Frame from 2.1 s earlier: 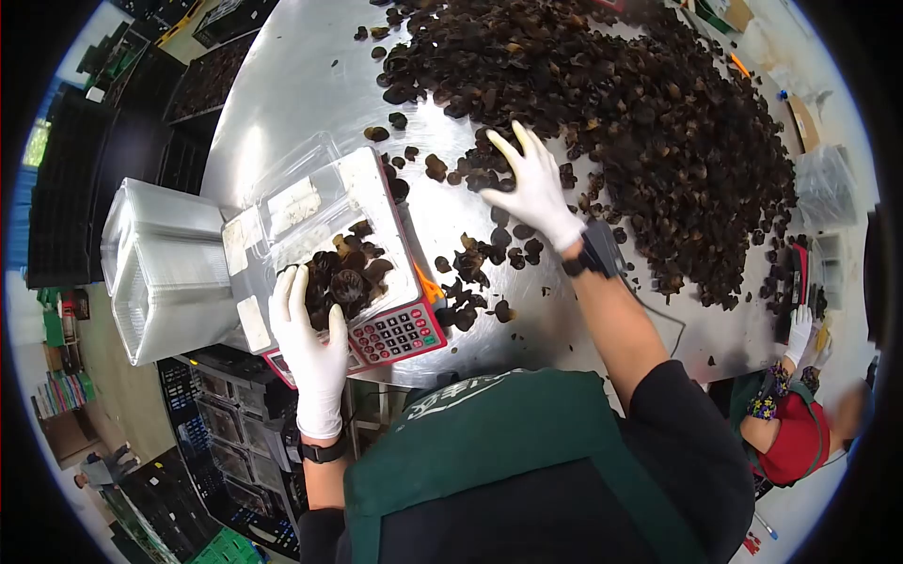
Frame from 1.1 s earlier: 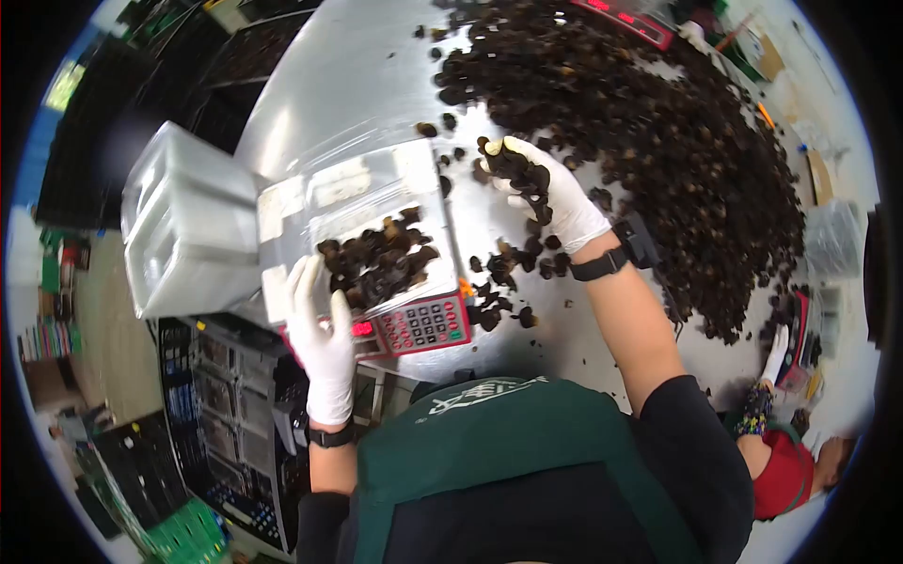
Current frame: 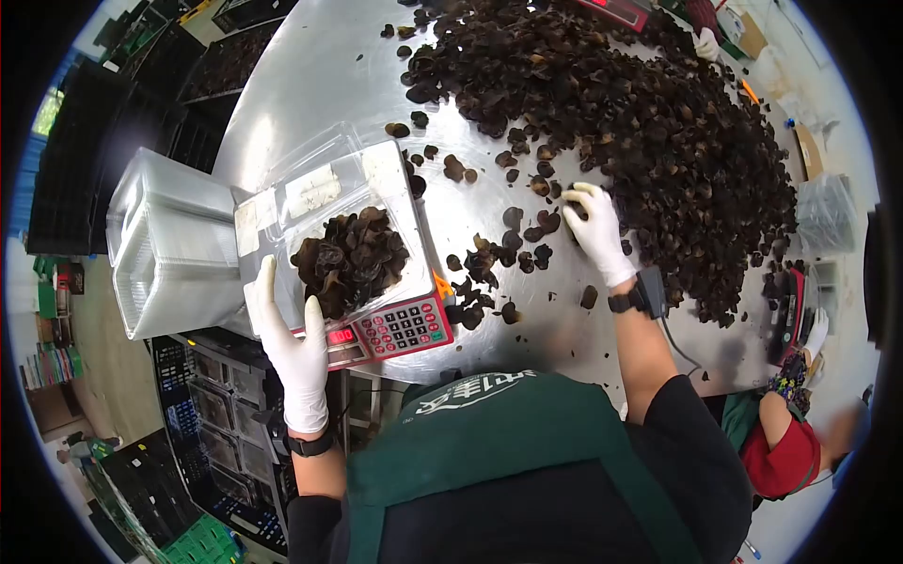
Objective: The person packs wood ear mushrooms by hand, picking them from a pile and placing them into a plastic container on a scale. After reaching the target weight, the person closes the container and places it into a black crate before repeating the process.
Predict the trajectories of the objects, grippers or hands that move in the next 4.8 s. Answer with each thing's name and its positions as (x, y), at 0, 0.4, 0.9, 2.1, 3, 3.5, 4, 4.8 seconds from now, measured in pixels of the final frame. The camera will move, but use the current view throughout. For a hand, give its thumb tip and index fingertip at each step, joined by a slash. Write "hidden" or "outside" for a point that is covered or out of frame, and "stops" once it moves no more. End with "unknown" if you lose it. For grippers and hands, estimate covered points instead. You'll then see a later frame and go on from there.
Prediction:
small bunch of wood ear mushrooms: (574, 207) (477, 117) (526, 182) (537, 204) (354, 265) hidden hidden hidden
left hand: (306, 303)/(267, 263) (286, 312)/(250, 277) (265, 331)/(230, 303) (245, 346)/(216, 319) (268, 350)/(242, 323) (224, 351)/(194, 327) (256, 234)/(238, 204) (268, 200)/(243, 174)
right hand: (565, 208)/(566, 190) (486, 132)/(471, 100) (536, 172)/(524, 162) (556, 191)/(532, 182) (380, 277)/(347, 249) (535, 315)/(527, 298) (532, 305)/(529, 298) (499, 160)/(492, 133)

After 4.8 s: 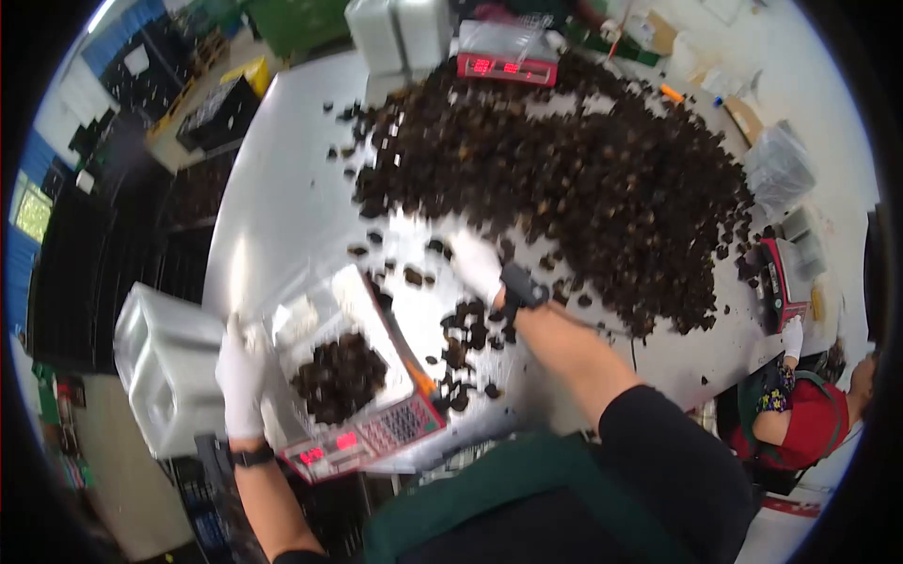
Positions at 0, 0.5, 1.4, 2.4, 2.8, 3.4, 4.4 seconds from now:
clear plastic clamshell container: (332, 362) (330, 362) (333, 365) (360, 407) (337, 512) (355, 527) hidden
wood ear mushroom piece: (440, 248) (327, 364) hidden hidden hidden hidden hidden
left hand: (259, 334)/(232, 312) (259, 331)/(237, 308) (248, 364)/(228, 332) (360, 509)/(309, 483) outside/(279, 563) outside/(311, 563) (166, 489)/(135, 473)
right hand: (449, 260)/(437, 237) (345, 388)/(324, 371) (444, 378)/(429, 359) (416, 403)/(392, 373) (345, 523)/(316, 496) (346, 523)/(317, 518) (397, 468)/(368, 448)

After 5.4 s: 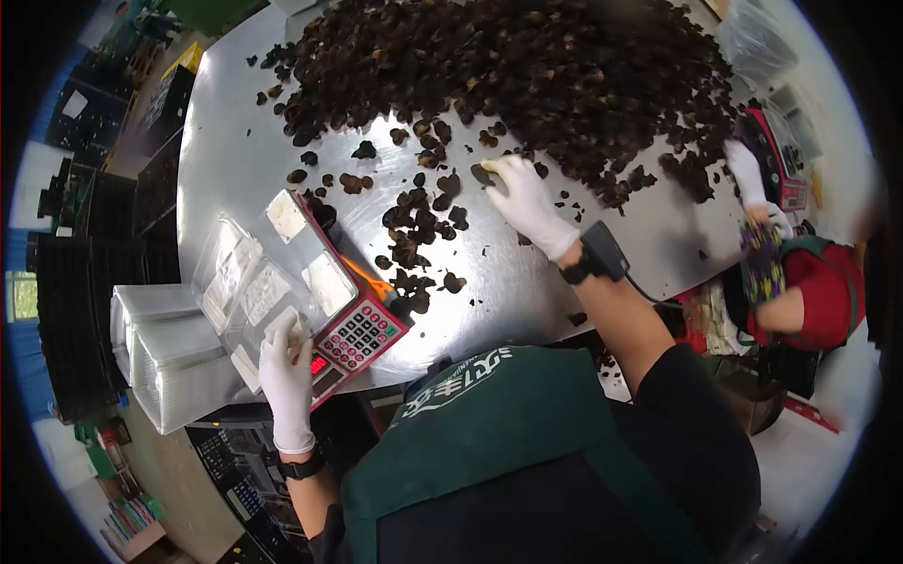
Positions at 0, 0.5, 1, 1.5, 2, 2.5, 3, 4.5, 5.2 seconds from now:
small bunch of wood ear mushrooms: (484, 175) (443, 199) (422, 188) (257, 308) (274, 311) stops
handful of wood ear mushrooms: hidden hidden hidden hidden (426, 208) (409, 253) (431, 227) (422, 270) (294, 275)
left hand: (310, 345)/(293, 317) (298, 351)/(272, 321) (289, 351)/(264, 322) (273, 346)/(235, 327) (273, 344)/(238, 323) (273, 344)/(241, 322) (274, 354)/(240, 332) (286, 382)/(255, 364) (264, 342)/(239, 326)
right hand: (492, 188)/(486, 167) (440, 199)/(434, 190) (417, 189)/(408, 187) (253, 312)/(248, 301) (416, 211)/(408, 206) (408, 257)/(392, 243) (429, 225)/(420, 223) (408, 280)/(407, 276) (248, 285)/(248, 290)

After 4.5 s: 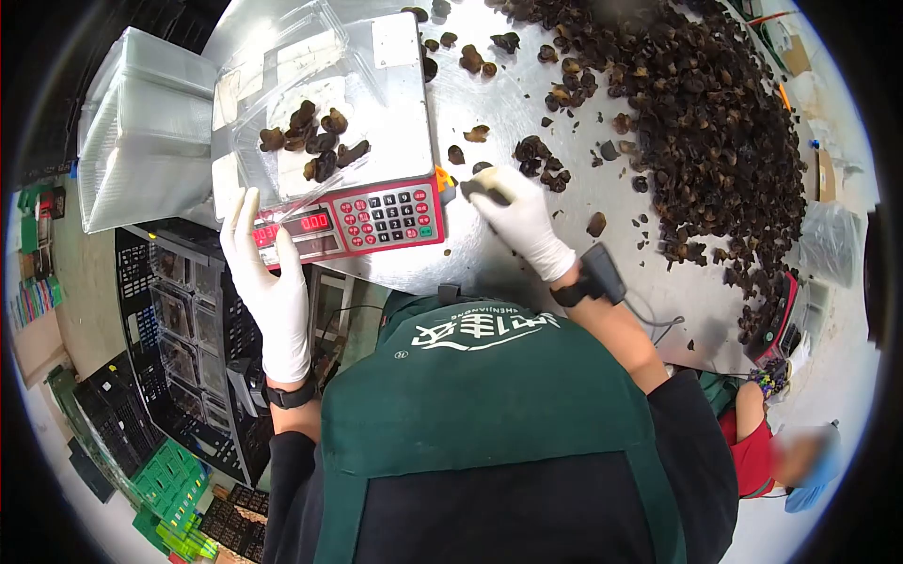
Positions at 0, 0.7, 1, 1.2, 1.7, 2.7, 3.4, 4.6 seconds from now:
handful of wood ear mushrooms: (483, 189) (375, 107) (353, 113) (350, 114) (348, 113) (342, 114) (342, 114) hidden
left hand: (279, 232)/(254, 190) (297, 168)/(281, 127) (300, 149)/(291, 124) (293, 153)/(282, 133) (296, 146)/(281, 137) (321, 167)/(312, 120) (319, 169)/(314, 129) (293, 225)/(279, 176)
right hand: (477, 192)/(479, 187) (329, 80)/(315, 88) (304, 88)/(295, 95) (304, 90)/(291, 94) (303, 88)/(292, 89) (533, 185)/(552, 140) (535, 188)/(531, 181) (506, 139)/(522, 107)

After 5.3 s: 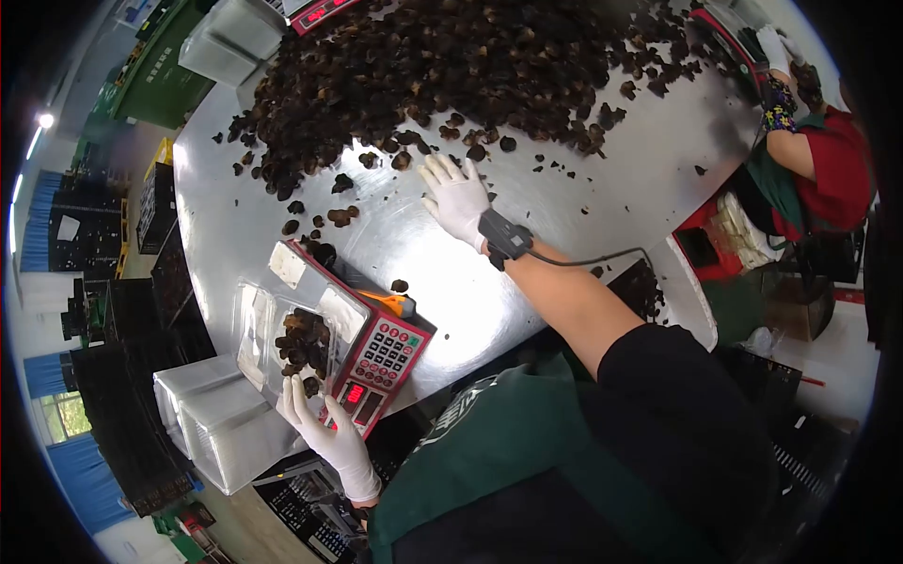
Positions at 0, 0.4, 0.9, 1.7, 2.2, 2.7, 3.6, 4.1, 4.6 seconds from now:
left hand: (326, 401)/(294, 378) (323, 406)/(292, 386) (430, 379)/(435, 356) (478, 327)/(473, 303) (479, 330)/(472, 304) (474, 321)/(461, 293) (478, 330)/(470, 305) stops
right hand: (423, 200)/(425, 167) (587, 227)/(601, 192) (557, 207)/(571, 167) (480, 114)/(463, 82) (435, 146)/(431, 136) (272, 179)/(264, 176) (434, 154)/(404, 123) (455, 194)/(424, 156) (500, 214)/(485, 195)

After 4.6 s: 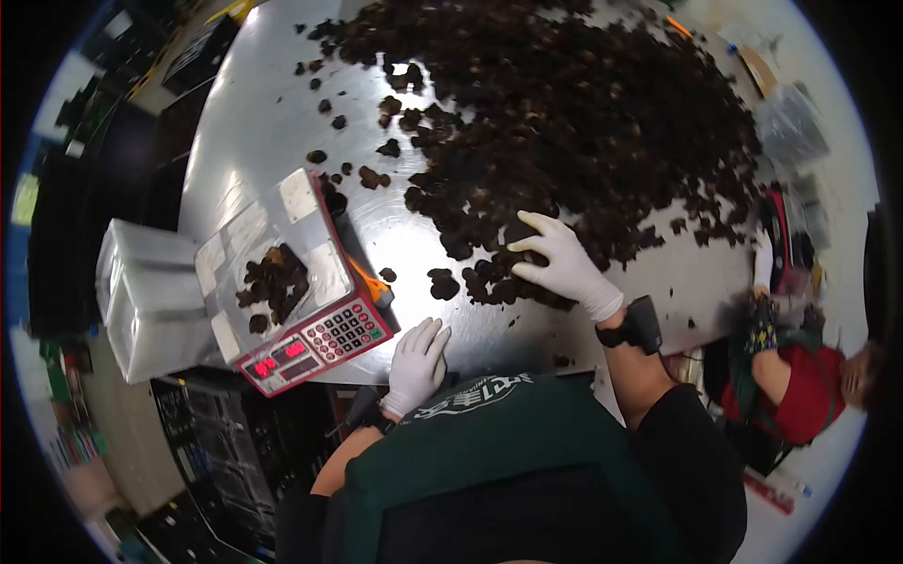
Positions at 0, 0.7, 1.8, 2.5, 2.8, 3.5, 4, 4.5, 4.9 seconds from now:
clear plastic clamshell container: (264, 271) (264, 271) (264, 271) (249, 276) (250, 275) (247, 288) (267, 267) stops
handful of wood ear mushrooms: hidden (490, 166) (528, 205) (264, 249) (260, 285) (288, 269) stops
wood ear mushroom piece: hidden hidden hidden hidden hidden hidden hidden (498, 238) (476, 275)
left hand: (438, 354)/(446, 329) (440, 359)/(441, 334) (417, 344)/(424, 326) (208, 340)/(189, 320) (246, 332)/(215, 297) (203, 356)/(172, 331) (269, 319)/(249, 282) (267, 311)/(246, 279) (467, 285)/(451, 262)
right hand: (520, 271)/(517, 246) (484, 176)/(482, 162) (524, 191)/(501, 185) (234, 268)/(231, 252) (228, 302)/(221, 286) (539, 244)/(525, 216) (520, 238)/(506, 213) (493, 252)/(498, 235) (483, 286)/(478, 267)

